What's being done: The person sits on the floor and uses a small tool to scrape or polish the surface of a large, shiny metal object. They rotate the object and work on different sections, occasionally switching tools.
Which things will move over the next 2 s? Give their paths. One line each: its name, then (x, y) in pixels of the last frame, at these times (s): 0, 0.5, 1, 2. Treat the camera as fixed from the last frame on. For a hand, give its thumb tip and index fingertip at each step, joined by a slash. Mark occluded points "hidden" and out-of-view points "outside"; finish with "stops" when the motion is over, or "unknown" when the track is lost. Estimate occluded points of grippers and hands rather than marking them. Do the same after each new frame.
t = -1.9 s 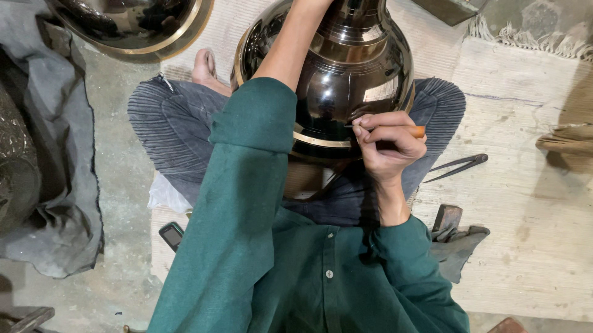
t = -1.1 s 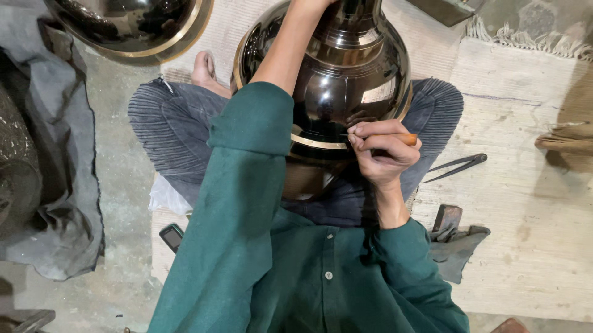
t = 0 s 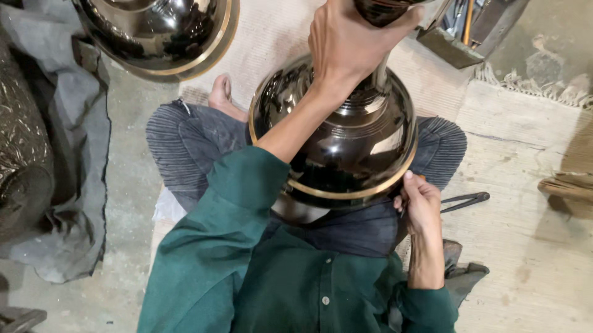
large glossy black vase with brass bands: (348, 113) (342, 106) (341, 97) (336, 87)
small engraving tool with orange handle: (410, 190) (408, 155) (390, 133) (386, 137)
left hand: (416, 18)/(376, 4) (389, 38)/(374, 26) (388, 44)/(369, 10) (387, 52)/(367, 4)
right hand: (410, 172)/(401, 188) (382, 161)/(401, 132) (361, 133)/(370, 122) (356, 137)/(364, 139)

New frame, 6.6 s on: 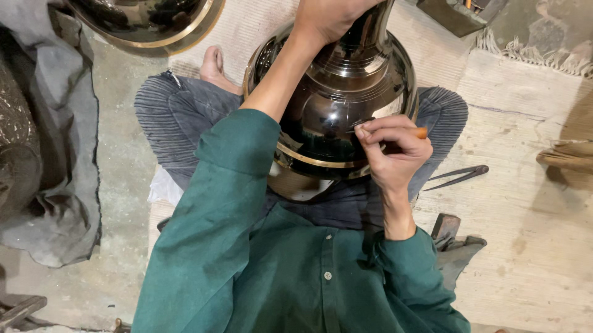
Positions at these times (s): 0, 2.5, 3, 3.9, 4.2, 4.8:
large glossy black vase with brass bands: hidden hidden (347, 81) (339, 83) (341, 87) (342, 94)
small engraving tool with orange handle: (394, 131) (393, 159) (369, 181) (417, 172) (404, 142) (390, 123)
right hand: (358, 126)/(366, 135) (360, 158)/(369, 166) (358, 176)/(354, 172) (389, 169)/(395, 164) (376, 145)/(388, 132) (361, 128)/(371, 121)

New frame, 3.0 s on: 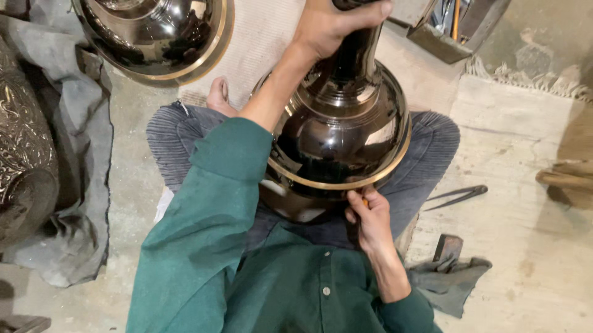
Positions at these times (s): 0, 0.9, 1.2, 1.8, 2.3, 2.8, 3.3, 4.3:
small engraving tool with orange handle: (364, 200) (408, 191) (393, 162) (378, 144) (374, 138) (371, 135) (370, 135) (439, 147)
left hand: (386, 15)/(377, 12) (370, 40)/(362, 6) (340, 80)/(329, 43) (264, 96)/(260, 82) (264, 90)/(261, 84) (263, 89)/(260, 85) stops
right hand: (354, 195)/(350, 191) (381, 187)/(387, 183) (367, 165)/(378, 153) (353, 149)/(361, 143) (346, 142)/(353, 138) (341, 139)/(348, 135) (341, 138)/(349, 138) (432, 144)/(442, 154)

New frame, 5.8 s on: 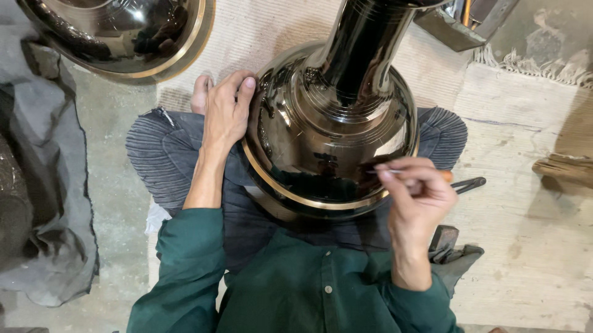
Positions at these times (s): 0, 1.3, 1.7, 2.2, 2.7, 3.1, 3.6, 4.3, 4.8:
large glossy black vase with brass bands: (343, 115) (342, 111) (342, 110) (342, 109) (344, 107) (344, 105) (345, 102) stops
small engraving tool with orange handle: (414, 174) (390, 151) (390, 153) (390, 159) (392, 166) (391, 173) (389, 177) (385, 188) (385, 191)
left hand: (250, 76)/(251, 76) (250, 77)/(250, 74) (250, 75)/(251, 72) (250, 74)/(251, 72) stops
right hand: (386, 172)/(398, 177) (354, 148)/(366, 157) (353, 150)/(364, 159) (353, 155)/(365, 165) (354, 160)/(365, 170) (353, 165)/(364, 176) (351, 168)/(362, 179) (348, 179)/(358, 190) (348, 183)/(357, 195)

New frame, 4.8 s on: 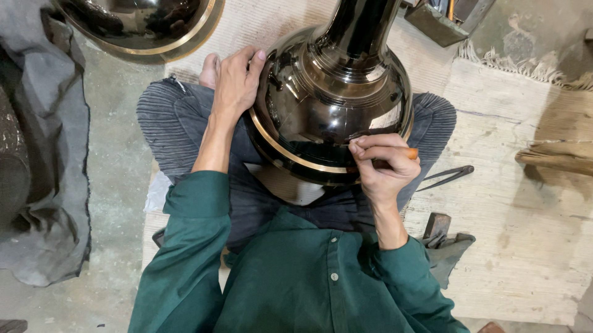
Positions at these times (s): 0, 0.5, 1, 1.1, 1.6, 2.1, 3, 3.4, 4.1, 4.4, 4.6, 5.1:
large glossy black vase with brass bands: (345, 82) (344, 83) (345, 82) (346, 82) (346, 82) (346, 84) (348, 86) (345, 91) (344, 102) (342, 102) (342, 102) (337, 102)
small engraving tool with orange handle: (385, 149) (383, 155) (381, 159) (381, 159) (379, 162) (378, 165) (411, 162) (414, 150) (417, 147) (416, 146) (417, 148) (426, 167)
left hand: (260, 52)/(260, 57) (261, 51)/(260, 55) (260, 51)/(259, 55) (260, 51)/(259, 55) (261, 51)/(259, 52) (261, 51)/(261, 55) (265, 59)/(263, 57) (268, 67)/(259, 57) (266, 74)/(263, 56) (266, 72)/(264, 55) stops
right hand: (351, 145)/(360, 155) (349, 151)/(358, 162) (349, 153)/(357, 165) (349, 153)/(357, 165) (348, 155)/(356, 167) (348, 156)/(355, 168) (403, 143)/(407, 130) (407, 134)/(410, 125) (411, 133)/(411, 126) (409, 133)/(410, 126) (409, 134)/(410, 126) (405, 166)/(410, 152)

